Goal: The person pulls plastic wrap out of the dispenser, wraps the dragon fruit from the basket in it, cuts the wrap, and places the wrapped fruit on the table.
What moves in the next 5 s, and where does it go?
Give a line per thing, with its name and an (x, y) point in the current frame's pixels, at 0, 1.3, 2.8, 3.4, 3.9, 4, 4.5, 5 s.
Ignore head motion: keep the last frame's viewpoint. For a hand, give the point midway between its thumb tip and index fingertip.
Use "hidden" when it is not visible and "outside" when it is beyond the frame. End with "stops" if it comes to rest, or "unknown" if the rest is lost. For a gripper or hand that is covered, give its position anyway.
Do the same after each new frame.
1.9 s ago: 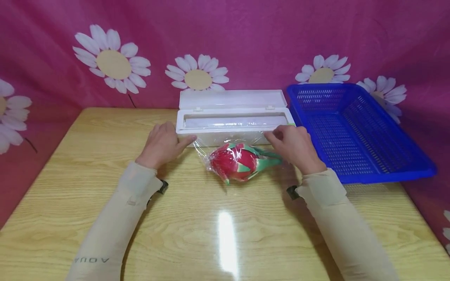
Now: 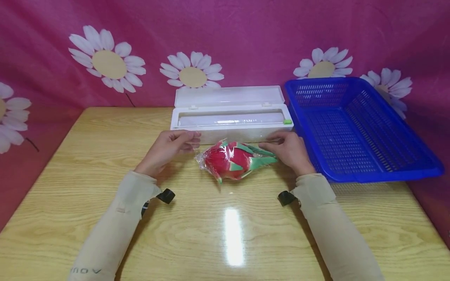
left hand: (201, 135) (205, 138) (205, 137) (204, 138) (203, 138) (203, 139) (203, 143) (219, 158)
right hand: (265, 143) (273, 142) (274, 137) (274, 131) (269, 131) (267, 133) (263, 140) (258, 158)

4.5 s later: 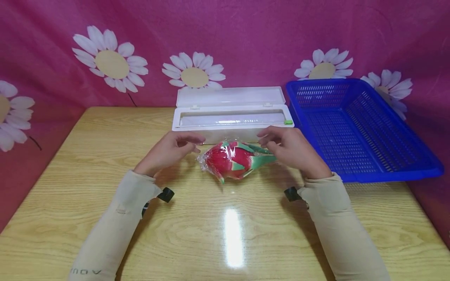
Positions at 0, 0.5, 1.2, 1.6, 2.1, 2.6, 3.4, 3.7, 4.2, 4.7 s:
left hand: (205, 143) (220, 157) (219, 157) (216, 159) (216, 161) (214, 162) (221, 154) (222, 156) (222, 157) (235, 160)
right hand: (264, 140) (259, 158) (262, 167) (261, 173) (264, 174) (263, 175) (263, 171) (259, 165) (245, 162) (243, 162)

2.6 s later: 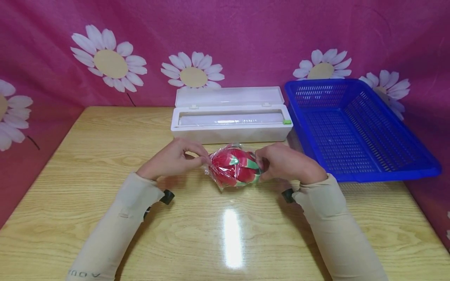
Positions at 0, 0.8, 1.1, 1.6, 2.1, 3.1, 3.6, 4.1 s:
left hand: (213, 162) (220, 154) (221, 156) (221, 156) (234, 159) stops
right hand: (262, 174) (262, 171) (258, 165) (244, 162) (242, 162) (258, 164) (258, 172) (258, 171)

